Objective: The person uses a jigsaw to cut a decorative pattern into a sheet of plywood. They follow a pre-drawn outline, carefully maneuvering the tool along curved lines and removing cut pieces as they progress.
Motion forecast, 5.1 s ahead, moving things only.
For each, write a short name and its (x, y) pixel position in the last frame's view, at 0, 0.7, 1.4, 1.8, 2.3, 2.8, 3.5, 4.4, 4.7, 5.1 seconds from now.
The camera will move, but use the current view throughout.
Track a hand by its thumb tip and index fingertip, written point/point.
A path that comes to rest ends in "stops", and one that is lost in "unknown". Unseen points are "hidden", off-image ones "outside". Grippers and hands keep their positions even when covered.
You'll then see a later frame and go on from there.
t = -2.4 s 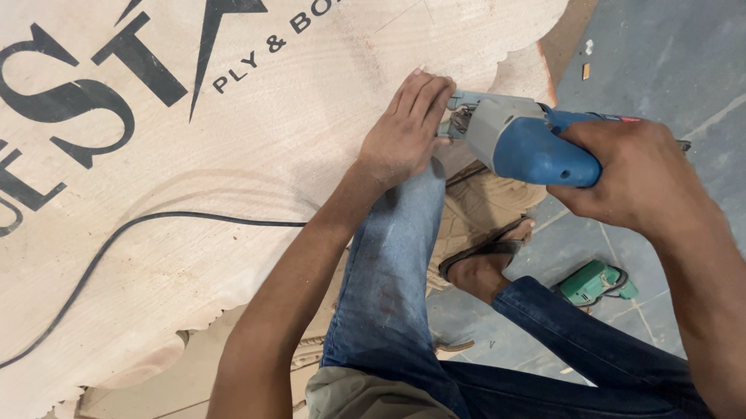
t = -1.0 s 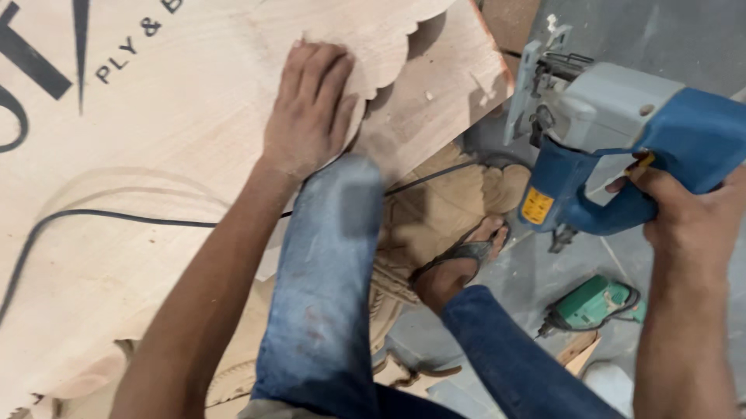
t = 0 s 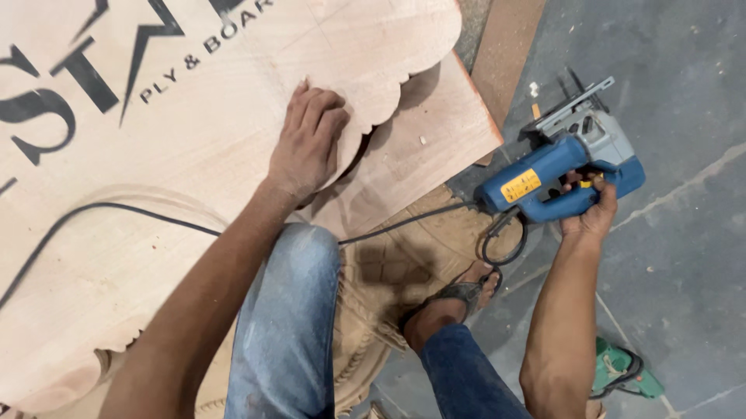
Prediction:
blue and grey jigsaw: (565, 163) (564, 171) (570, 183) stops
left hand: (337, 128)/(343, 113) (330, 111)/(316, 77) (321, 114)/(313, 81) (319, 113)/(311, 81) (302, 110)/(302, 83) (287, 121)/(297, 89) (284, 120)/(295, 90) (293, 115)/(298, 89) (291, 118)/(297, 91) (286, 116)/(293, 91)
right hand: (600, 170)/(594, 159) (568, 153)/(600, 139) (411, 99)/(415, 72) (388, 139)/(405, 94) (379, 138)/(390, 103) (370, 134)/(382, 83) (373, 125)/(374, 87) (412, 85)/(369, 65) (407, 71)/(364, 60) (394, 105)/(367, 93)

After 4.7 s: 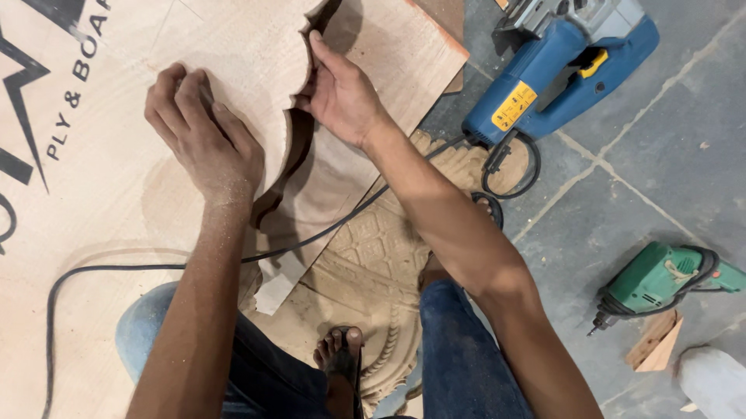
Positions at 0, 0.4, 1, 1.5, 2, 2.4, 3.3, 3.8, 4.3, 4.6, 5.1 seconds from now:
left hand: (212, 114)/(203, 80) (206, 113)/(200, 83) (200, 119)/(196, 83) (199, 121)/(196, 82) (204, 114)/(200, 80) (211, 110)/(214, 73) (294, 146)/(250, 100) (298, 86)/(246, 28) (279, 94)/(225, 35) (278, 82)/(225, 25) (287, 83)/(228, 23)
right hand: (303, 6)/(258, 13) (309, 55)/(280, 53) (295, 74)/(284, 63) (299, 81)/(292, 77) (312, 70)/(302, 59) (271, 156)/(254, 114) (320, 91)/(311, 57) (331, 56)/(315, 33) (299, 71)/(278, 58) (307, 59)/(285, 47) (317, 73)/(301, 59)

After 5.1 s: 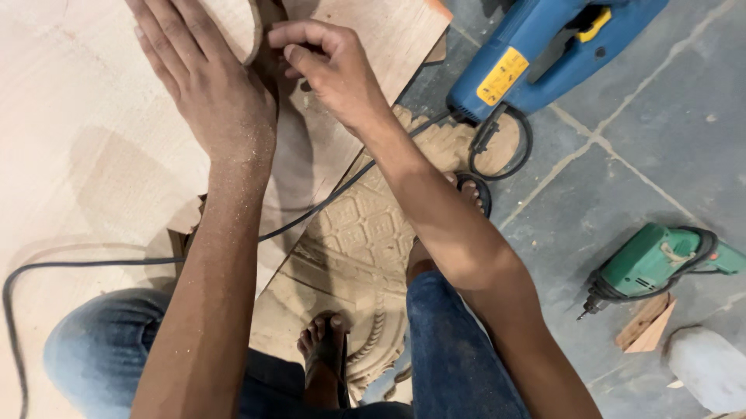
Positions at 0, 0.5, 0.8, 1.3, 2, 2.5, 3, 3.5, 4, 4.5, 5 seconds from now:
blue and grey jigsaw: (550, 44) (550, 44) (550, 44) (550, 44) (550, 44) (550, 44) (550, 44) (550, 44) (550, 44) (550, 44) (563, 19)
black power cord: (157, 261) (157, 261) (157, 261) (157, 261) (157, 261) (157, 261) (157, 261) (157, 261) (157, 261) (157, 261) (210, 247)
left hand: (244, 51)/outside (217, 72)/(189, 12) (174, 125)/(155, 73) (184, 136)/(160, 74) (167, 134)/(162, 88) (146, 131)/(150, 86) (143, 130)/(155, 85) (132, 125)/(54, 56) (128, 201)/(111, 139) (138, 213)/(132, 164) (317, 197)/(306, 169)
right hand: (275, 38)/(255, 22) (298, 93)/(253, 24) (289, 83)/(243, 25) (270, 96)/(237, 8) (273, 81)/(248, 49) (233, 138)/(219, 123) (250, 129)/(230, 107) (252, 97)/(166, 13) (247, 106)/(160, 39) (184, 199)/(198, 177) (444, 30)/(542, 35)

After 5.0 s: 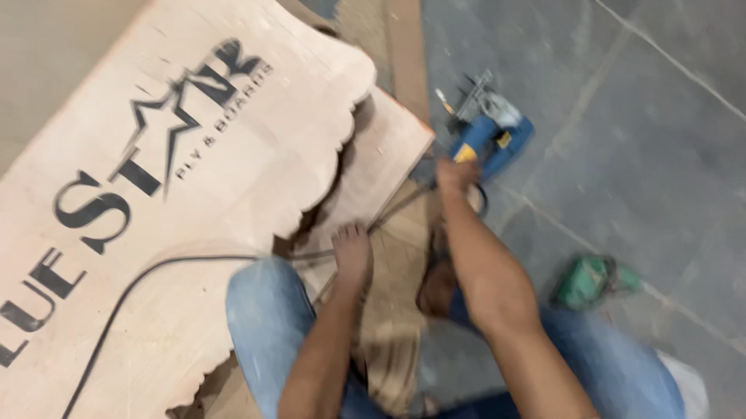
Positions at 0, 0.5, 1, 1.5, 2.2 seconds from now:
blue and grey jigsaw: (487, 130) (491, 122) (716, 89) hidden hidden
black power cord: (291, 257) (281, 267) (107, 291) outside hidden
left hand: (367, 221)/(360, 205) (379, 236)/(380, 233) outside unknown
right hand: (435, 134)/(479, 137) (457, 96)/(475, 108) outside/(645, 53) unknown

